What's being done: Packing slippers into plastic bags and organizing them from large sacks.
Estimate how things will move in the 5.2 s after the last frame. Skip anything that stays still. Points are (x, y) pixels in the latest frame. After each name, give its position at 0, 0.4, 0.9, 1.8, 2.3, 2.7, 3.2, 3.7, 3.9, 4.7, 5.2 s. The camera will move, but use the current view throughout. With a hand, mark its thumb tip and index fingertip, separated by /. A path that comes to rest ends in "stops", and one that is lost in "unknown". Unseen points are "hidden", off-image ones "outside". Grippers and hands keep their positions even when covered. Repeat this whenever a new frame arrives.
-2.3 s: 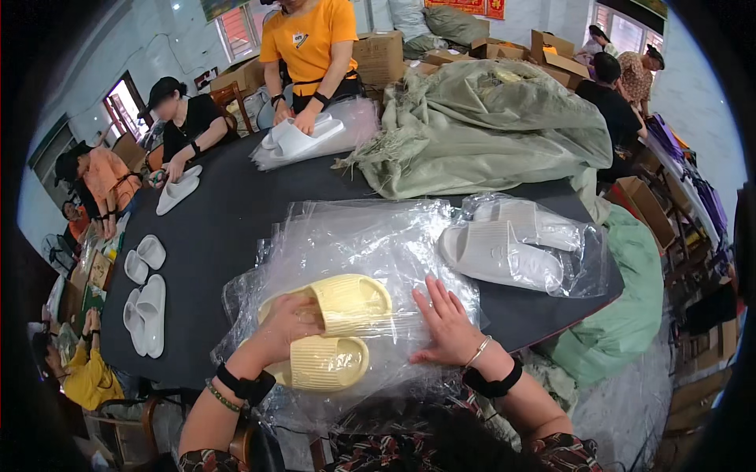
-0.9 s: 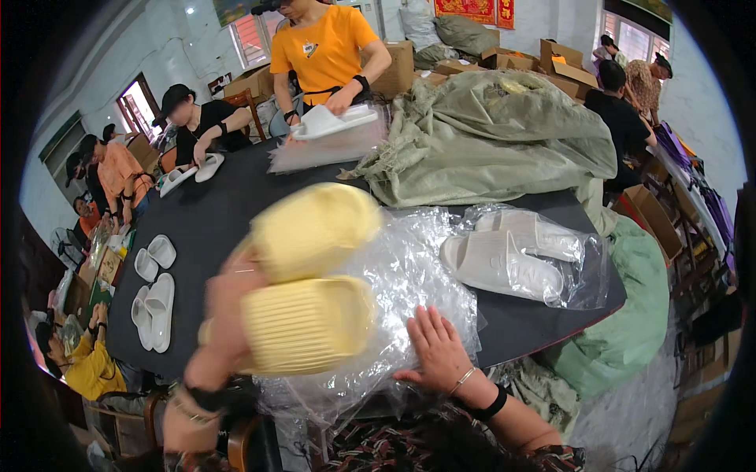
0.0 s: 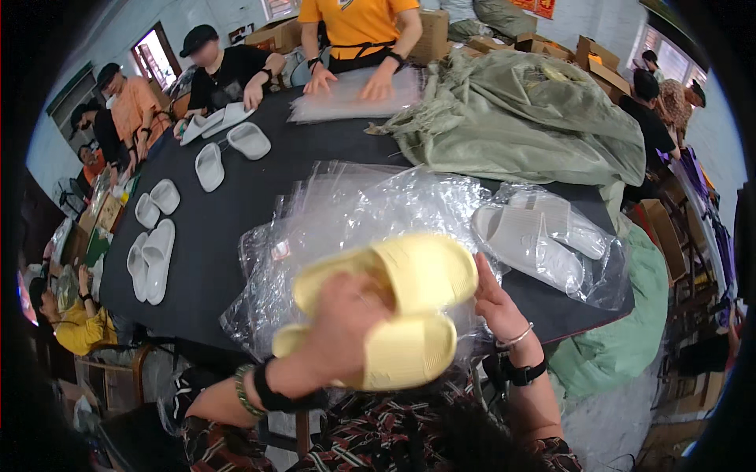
pair of yellow slippers: (384, 313) (299, 333) (140, 244) (157, 251) stops
pair of white slippers: (540, 242) (540, 242) (540, 242) (540, 242) (571, 256) (666, 235) (440, 285) (440, 285) (439, 288) (371, 282) (383, 280)
clear plastic bag: (552, 245) (552, 245) (552, 245) (552, 245) (579, 257) (676, 253) (438, 296) (438, 296) (437, 299) (382, 283) (388, 281)
left hand: (392, 326)/(385, 314) (307, 337)/(300, 331) (172, 252)/(163, 241) (358, 344)/(369, 302) (359, 341)/(369, 299) (366, 337)/(380, 298) (308, 288)/(323, 278) (364, 392)/(374, 370) (383, 374)/(383, 333) (320, 276)/(332, 254) (375, 291)/(379, 272)
right hand: (476, 312)/(477, 256) (475, 303)/(476, 258) (471, 311)/(472, 268) (627, 264)/(650, 263) (674, 268)/(669, 261) unknown

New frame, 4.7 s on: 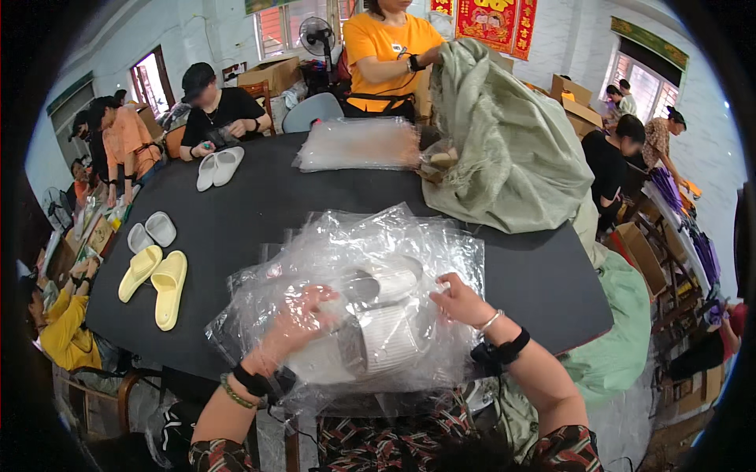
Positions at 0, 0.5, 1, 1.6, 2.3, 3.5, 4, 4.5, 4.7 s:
pair of white slippers: (366, 321) (377, 320) (243, 320) (300, 226) (382, 276) (345, 243) (356, 262) (353, 304) (343, 331)
clear plastic bag: (378, 321) (381, 319) (377, 326) (396, 324) (394, 321) (394, 321) hidden hidden hidden
left hand: (320, 316)/(331, 295) (370, 329)/(373, 312) (239, 326)/(240, 316) (287, 258)/(283, 229) (383, 271)/(383, 264) (351, 237)/(354, 231) (350, 255)/(356, 245) (359, 315)/(358, 305) (342, 332)/(341, 324)
right hand: (428, 292)/(433, 284) (433, 297)/(441, 275) (462, 289)/(466, 271) (420, 345)/(437, 287) (428, 327)/(434, 329) (442, 334)/(451, 342) (447, 337)/(458, 343) (450, 334)/(460, 341) (451, 338)/(465, 345)

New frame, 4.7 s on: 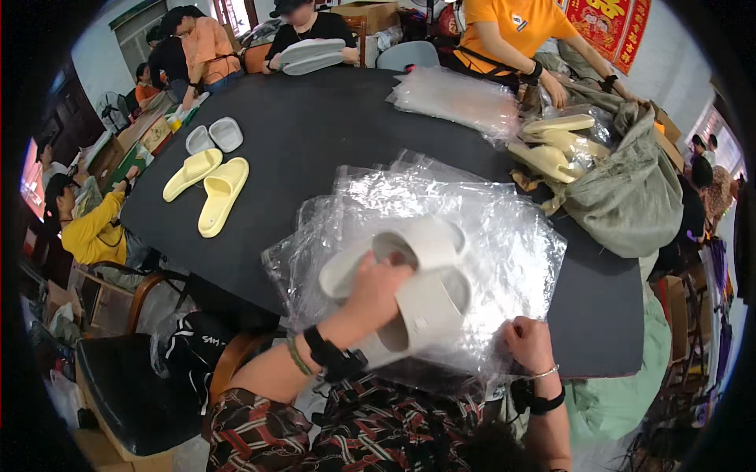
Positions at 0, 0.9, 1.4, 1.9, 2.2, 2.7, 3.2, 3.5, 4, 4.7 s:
pair of white slippers: (408, 283) (205, 167) (220, 162) (220, 162) (220, 162) (220, 162) (220, 162) hidden hidden hidden
stack of clear plastic bags: (419, 265) (419, 265) (418, 268) (422, 265) (425, 259) (466, 271) (501, 280) stops
gray-green woven sack: (510, 420) (510, 420) (510, 420) (510, 420) (510, 420) (510, 420) (510, 420) (510, 420) (476, 419) (539, 467)
left hand: (408, 284)/(408, 275) (221, 187)/(212, 183) (262, 271)/(254, 273) (277, 278)/(260, 264) (304, 238)/(285, 211) (440, 328)/(445, 288) (541, 275)/(556, 257) (520, 344)/(548, 322) (530, 379)/(548, 370) outside
right hand: (508, 324)/(517, 336) (507, 323)/(514, 334) (507, 346)/(512, 354) (503, 260)/(537, 241) (519, 265)/(550, 234) (588, 311)/(600, 301) (552, 361)/(566, 350) (539, 440)/(550, 444) (438, 446)/(439, 450) outside

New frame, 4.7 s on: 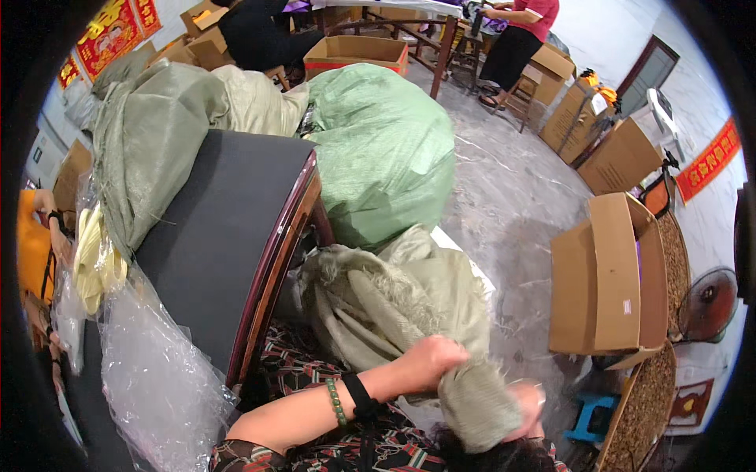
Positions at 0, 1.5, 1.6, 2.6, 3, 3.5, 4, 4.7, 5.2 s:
gray-green woven sack: (402, 319) hidden hidden (119, 178) (35, 229) (63, 173) hidden hidden hidden

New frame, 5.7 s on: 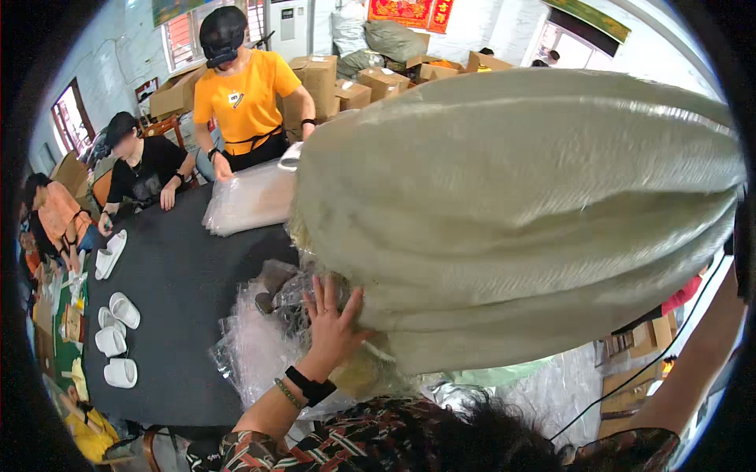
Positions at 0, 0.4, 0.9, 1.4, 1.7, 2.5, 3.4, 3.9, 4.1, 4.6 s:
gray-green woven sack: (496, 218) (427, 204) (508, 104) (554, 186) (556, 227) (641, 348) (497, 380) hidden hidden hidden
bagged pair of yellow slippers: (360, 375) (360, 375) (360, 375) (360, 375) (360, 375) (360, 375) (360, 375) (370, 374) (365, 370) (371, 326)
left hand: (368, 329)/(354, 278) (385, 270)/(390, 224) (413, 182)/(433, 127) (476, 154)/(475, 133) (607, 195)/(613, 175) (403, 378)/(429, 359) (337, 404)/(335, 373) (328, 395)/(279, 374) (328, 390)/(283, 368) (340, 404)/(325, 378)
right hand: (680, 91)/(668, 81) (545, 224)/(528, 190) (537, 101)/(530, 82) (631, 318)/(643, 300) (633, 301)/(653, 288) (631, 420)/(635, 417) (509, 395)/(527, 400) (426, 372)/(415, 366) (397, 360)/(393, 352) (399, 287)/(394, 286)

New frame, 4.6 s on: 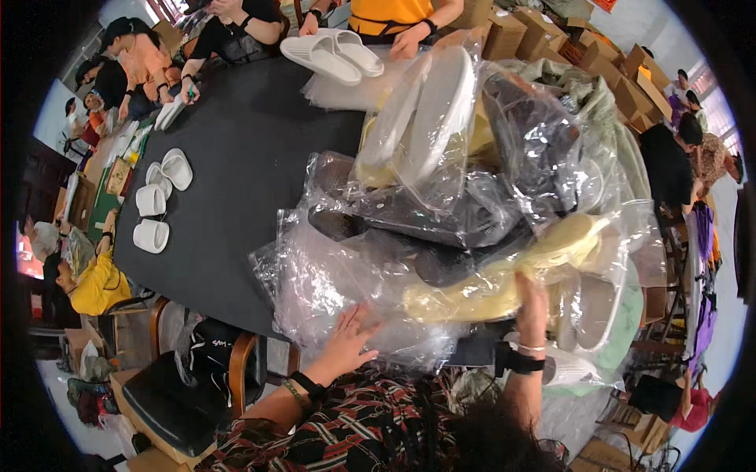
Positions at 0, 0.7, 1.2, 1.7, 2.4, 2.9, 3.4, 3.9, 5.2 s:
bagged pair of yellow slippers: (467, 301) (470, 258) (409, 275) (336, 326) (331, 307) (329, 306) (345, 311) (349, 308) (347, 305)
bagged pair of black slippers: (435, 212) (435, 212) (435, 212) (435, 212) (435, 212) (435, 212) (435, 212) (435, 212) (609, 263)
left hand: (378, 355)/(382, 322) (349, 347)/(357, 320) (365, 312)/(354, 271) (261, 327)/(277, 309) (290, 266)/(300, 251) (282, 280)/(281, 263) (305, 319)/(310, 309) (323, 310)/(318, 274) (309, 297)/(304, 269)
right hand: (522, 279)/(517, 274) (547, 283)/(538, 274) (494, 311)/(487, 299) (454, 395)/(407, 358) (436, 283)/(446, 254) (394, 328)/(411, 303) (406, 298)/(430, 265) (408, 270)/(373, 252) (578, 297)/(579, 279)

